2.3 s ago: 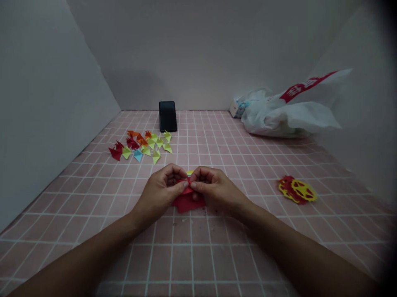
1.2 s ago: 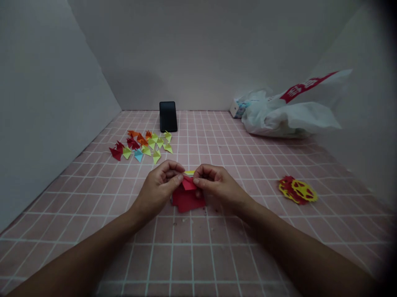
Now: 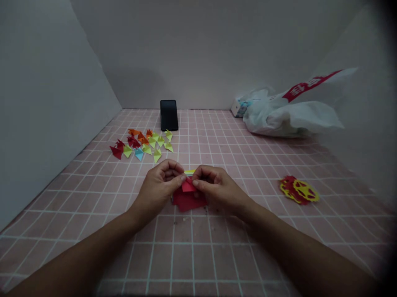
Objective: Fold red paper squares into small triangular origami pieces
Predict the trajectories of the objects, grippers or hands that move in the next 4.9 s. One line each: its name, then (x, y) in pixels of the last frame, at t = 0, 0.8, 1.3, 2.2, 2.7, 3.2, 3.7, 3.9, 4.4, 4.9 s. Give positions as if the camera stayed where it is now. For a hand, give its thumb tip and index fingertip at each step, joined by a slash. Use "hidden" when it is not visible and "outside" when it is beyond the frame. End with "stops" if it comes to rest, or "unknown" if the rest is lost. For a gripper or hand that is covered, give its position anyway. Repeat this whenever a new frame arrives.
small folded red origami paper: (188, 185) (190, 184) (185, 175) (189, 177) stops
left hand: (189, 177)/(182, 173) (192, 180)/(191, 181) (187, 171)/(183, 172) (192, 178)/(187, 176) (195, 180)/(190, 180) (190, 177)/(187, 176) (193, 180)/(189, 180) (191, 179)/(184, 178) stops
right hand: (191, 184)/(195, 185) (195, 181)/(194, 186) (191, 182)/(189, 182) (194, 179)/(195, 184) (195, 177)/(198, 181) (193, 178)/(196, 180) (193, 179)/(198, 182) (194, 179)/(198, 179) (191, 181)/(194, 174) (191, 182)/(194, 176)

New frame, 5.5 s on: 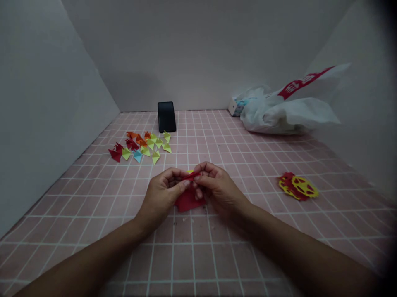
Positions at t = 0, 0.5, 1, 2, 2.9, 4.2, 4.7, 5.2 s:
left hand: (194, 181)/(190, 177) (192, 180)/(189, 178) (189, 181)/(187, 176) (191, 179)/(187, 182) (191, 178)/(187, 185) (187, 182)/(186, 187) (190, 179)/(187, 185) (192, 181)/(189, 181)
right hand: (192, 180)/(195, 174) (193, 181)/(196, 174) (190, 181)/(192, 184) (187, 178)/(190, 186) (190, 177)/(193, 188) (192, 183)/(195, 191) (191, 182)/(193, 189) (194, 179)/(196, 184)

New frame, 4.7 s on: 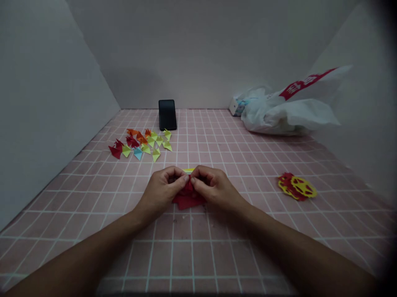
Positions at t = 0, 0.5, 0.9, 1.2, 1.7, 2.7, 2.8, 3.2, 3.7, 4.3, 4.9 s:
left hand: (191, 177)/(187, 183) (193, 178)/(190, 179) (192, 175)/(187, 178) (191, 173)/(187, 179) (191, 176)/(186, 179) (191, 174)/(185, 180) (191, 174)/(185, 180) (191, 176)/(185, 180) (190, 176)/(186, 181) (189, 175)/(186, 181) (190, 178)/(187, 175)
right hand: (192, 180)/(193, 187) (195, 177)/(197, 182) (189, 180)/(192, 185) (190, 178)/(194, 183) (189, 177)/(193, 183) (188, 174)/(190, 185) (189, 172)/(188, 185) (187, 175)/(189, 186) (187, 174)/(190, 185) (189, 179)/(193, 188) (192, 180)/(195, 186)

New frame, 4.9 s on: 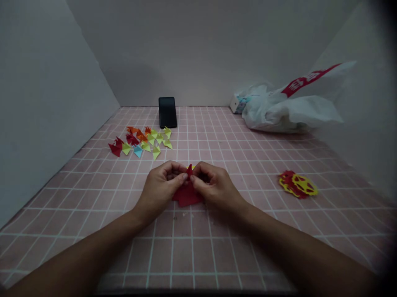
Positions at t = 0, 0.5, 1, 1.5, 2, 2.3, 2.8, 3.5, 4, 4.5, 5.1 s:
left hand: (190, 175)/(188, 172) (187, 175)/(187, 172) (189, 174)/(185, 169) (190, 174)/(189, 177) (188, 173)/(188, 175) (189, 174)/(189, 178) (189, 174)/(188, 182) (190, 169)/(185, 180) (187, 170)/(181, 181) (187, 173)/(183, 188) (188, 168)/(188, 180)
right hand: (193, 177)/(196, 183) (190, 176)/(191, 185) (192, 170)/(194, 170) (192, 171)/(193, 174) (194, 170)/(195, 172) (192, 171)/(193, 176) (194, 168)/(195, 177) (185, 170)/(192, 179) (184, 180)/(194, 190) (182, 181)/(184, 195) (188, 171)/(190, 188)

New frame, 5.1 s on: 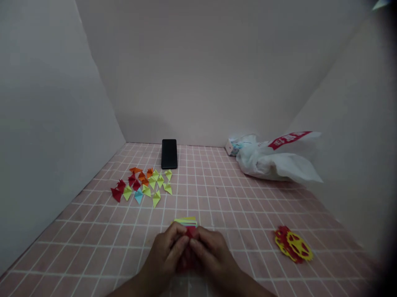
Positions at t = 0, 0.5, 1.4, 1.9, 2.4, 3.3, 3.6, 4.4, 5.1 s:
small folded red origami paper: (190, 233) (180, 225) (178, 185) (184, 186) (187, 193) (181, 188) (179, 188) (177, 187) (175, 183)
left hand: (190, 235)/(189, 243) (185, 225)/(181, 229) (180, 187)/(178, 186) (188, 184)/(184, 191) (190, 191)/(186, 202) (182, 187)/(181, 197) (180, 187)/(179, 196) (181, 186)/(178, 192) (175, 184)/(175, 182)
right hand: (190, 241)/(191, 257) (198, 219)/(201, 230) (196, 187)/(197, 194) (184, 177)/(189, 188) (183, 180)/(190, 195) (182, 185)/(186, 198) (181, 190)/(187, 201) (183, 188)/(184, 199) (185, 188)/(180, 190)

